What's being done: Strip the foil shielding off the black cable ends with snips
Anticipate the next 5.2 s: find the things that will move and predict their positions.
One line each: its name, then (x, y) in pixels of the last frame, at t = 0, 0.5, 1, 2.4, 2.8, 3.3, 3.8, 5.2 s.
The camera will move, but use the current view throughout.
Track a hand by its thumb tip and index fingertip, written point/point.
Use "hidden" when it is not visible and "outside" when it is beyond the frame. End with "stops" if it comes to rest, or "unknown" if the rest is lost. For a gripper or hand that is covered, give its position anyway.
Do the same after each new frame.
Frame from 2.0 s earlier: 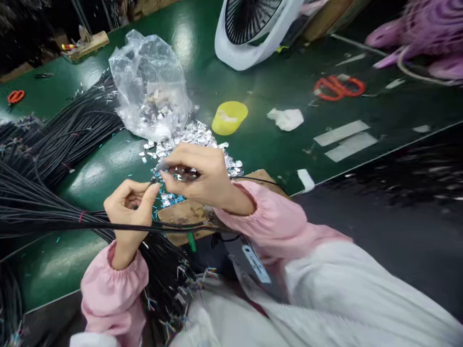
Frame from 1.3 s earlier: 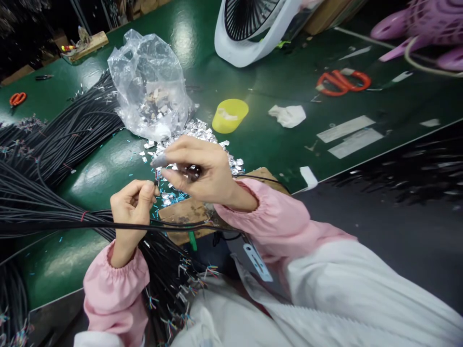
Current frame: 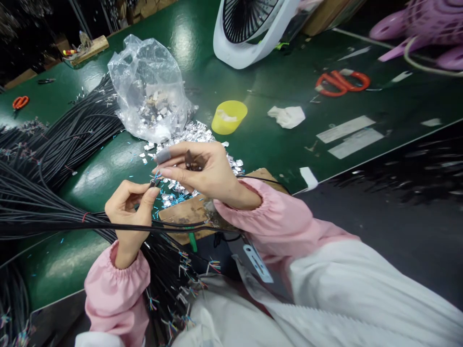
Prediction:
small dark snips: (192, 162) (189, 182) (194, 173) (186, 171) (185, 177) (174, 199) (176, 211) (175, 169)
black cable: (150, 186) (145, 183) (148, 185) (151, 183) (153, 181) (151, 228) hidden hidden
black cable: hidden hidden hidden hidden hidden hidden (159, 270) (150, 182)
left hand: (156, 188)/(152, 192) (150, 184)/(148, 190) (152, 187)/(150, 191) (153, 186)/(152, 191) (150, 180)/(151, 187) (166, 228)/(158, 215) (160, 285)/(177, 285) (152, 184)/(148, 168)
right hand: (157, 174)/(155, 163) (161, 176)/(154, 169) (165, 173)/(152, 163) (164, 181)/(148, 164) (163, 181)/(150, 170) (165, 216)/(156, 214) (177, 225)/(164, 224) (152, 175)/(161, 177)

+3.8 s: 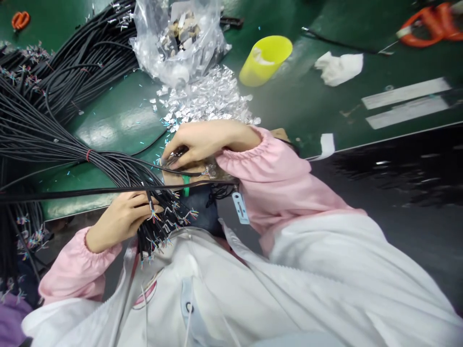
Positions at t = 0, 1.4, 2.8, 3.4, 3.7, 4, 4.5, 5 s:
small dark snips: (175, 155) (182, 98) (182, 112) (183, 101) (188, 114) (182, 118) (191, 90) (180, 90)
black cable: (150, 200) (154, 113) (146, 116) (153, 122) (151, 126) (152, 123) (147, 110) (155, 122)
left hand: (149, 210)/(163, 213) (155, 119)/(153, 100) (150, 117)/(150, 117) (154, 112)/(150, 144) (154, 116)/(141, 150) (158, 113)/(152, 144) (152, 107)/(151, 128) (165, 121)/(153, 133)
right hand: (173, 168)/(161, 167) (156, 99)/(166, 110) (155, 111)/(152, 118) (157, 109)/(155, 106) (160, 114)/(154, 121) (159, 114)/(159, 121) (164, 101)/(162, 109) (161, 116)/(161, 119)

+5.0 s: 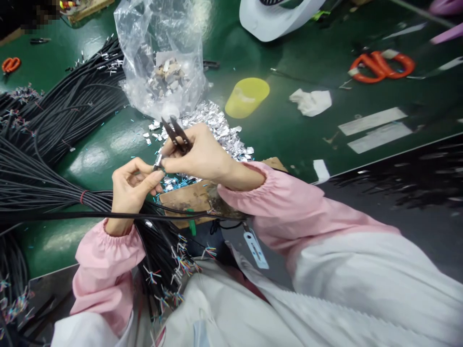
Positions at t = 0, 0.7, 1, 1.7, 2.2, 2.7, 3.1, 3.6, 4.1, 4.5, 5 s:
small dark snips: (179, 138) (181, 153) (182, 151) (181, 136) (183, 149) (184, 161) (184, 160) (185, 160) (175, 164) (194, 157) (186, 141)
black cable: (156, 169) (151, 161) (152, 166) (154, 171) (144, 172) (143, 171) (141, 169) (142, 167) (153, 169) stops
left hand: (168, 172)/(154, 179) (156, 164)/(155, 168) (155, 168)/(151, 172) (159, 172)/(155, 177) (145, 170)/(145, 178) (142, 172)/(145, 176) (142, 171)/(142, 169) (143, 162)/(148, 185) (159, 172)/(159, 172) (164, 174)/(156, 185) (161, 171)/(164, 184)
right hand: (161, 162)/(162, 164) (159, 156)/(160, 164) (160, 159)/(161, 167) (158, 161)/(169, 169) (159, 153)/(149, 146) (157, 165)/(147, 167) (157, 161)/(147, 163) (159, 162)/(150, 164) (156, 160)/(172, 172) (166, 142)/(175, 160) (155, 162)/(174, 177)

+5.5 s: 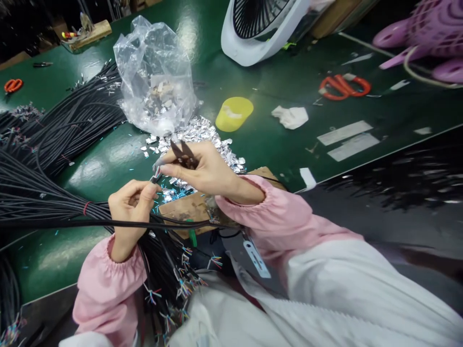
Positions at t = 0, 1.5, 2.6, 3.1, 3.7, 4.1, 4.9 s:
small dark snips: (185, 157) (184, 172) (185, 168) (188, 165) (184, 170) (179, 182) (186, 178)
left hand: (155, 183)/(158, 192) (147, 184)/(147, 187) (149, 178)/(152, 196) (157, 180)/(156, 190) (157, 181)/(156, 202) (155, 181)/(157, 201) (158, 184)/(160, 202)
right hand: (155, 170)/(156, 171) (159, 176)/(152, 181) (160, 169)/(156, 174) (164, 174)/(163, 181) (158, 179)/(167, 188) (157, 180)/(166, 186) (157, 186)/(169, 194)

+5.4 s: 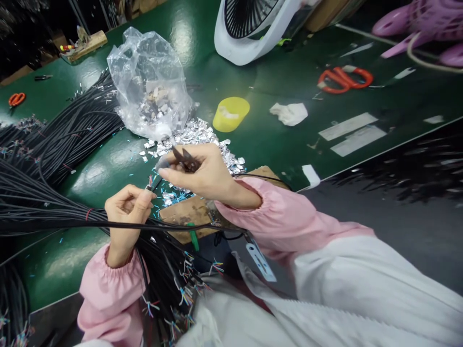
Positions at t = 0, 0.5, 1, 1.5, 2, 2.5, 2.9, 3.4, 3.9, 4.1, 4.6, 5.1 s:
small dark snips: (186, 161) (192, 200) (183, 174) (182, 176) (183, 180) (181, 180) (183, 173) (176, 164) (172, 176) (169, 178) (165, 183) (143, 175)
black cable: (148, 189) (147, 186) (149, 186) (150, 187) (152, 187) (153, 187) (154, 188) (142, 221) (165, 254) (167, 253) (129, 272) hidden
left hand: (152, 190)/(151, 202) (151, 186)/(149, 202) (154, 188)/(149, 203) (156, 188)/(150, 202) (157, 188)/(150, 202) (157, 189)/(152, 201) (160, 187)/(153, 199) (151, 219)/(145, 209) (165, 262)/(174, 265) (169, 260)/(184, 257) (165, 290)/(174, 295) (96, 203)/(99, 204)
right hand: (156, 174)/(162, 177) (163, 193)/(158, 194) (159, 179)/(160, 185) (161, 179)/(163, 187) (163, 183)/(162, 187) (165, 182)/(163, 189) (163, 180)/(166, 190) (154, 172)/(168, 180) (156, 183)/(169, 190) (156, 185)/(170, 193) (159, 189)/(168, 195) (117, 191)/(128, 194)

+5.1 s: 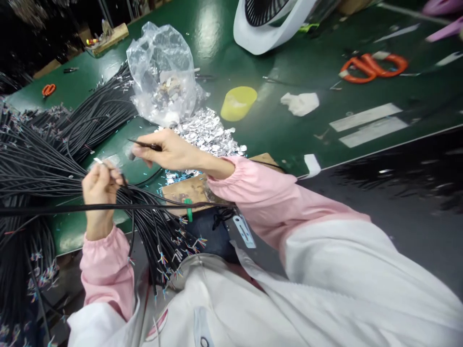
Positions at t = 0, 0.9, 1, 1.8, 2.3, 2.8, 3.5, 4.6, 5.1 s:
small dark snips: (148, 146) (168, 140) (176, 114) (181, 129) (180, 133) (176, 140) (181, 133) (182, 132) (192, 160)
black cable: (107, 167) (162, 176) (149, 174) (152, 135) (146, 140) (142, 139) (144, 142) (150, 142) (154, 145)
left hand: (112, 163)/(114, 169) (177, 201)/(188, 190) (142, 172)/(169, 173) (153, 143)/(153, 123) (149, 142)/(149, 143) (145, 141)/(144, 143) (142, 135)/(148, 158) (155, 139)/(156, 158) (157, 146)/(157, 151)
right hand: (128, 153)/(136, 162) (144, 150)/(155, 160) (153, 119)/(155, 140) (158, 130)/(157, 130) (160, 134)/(153, 128) (155, 137)/(148, 139) (155, 135)/(151, 134) (161, 137)/(158, 142) (166, 143)/(165, 154)

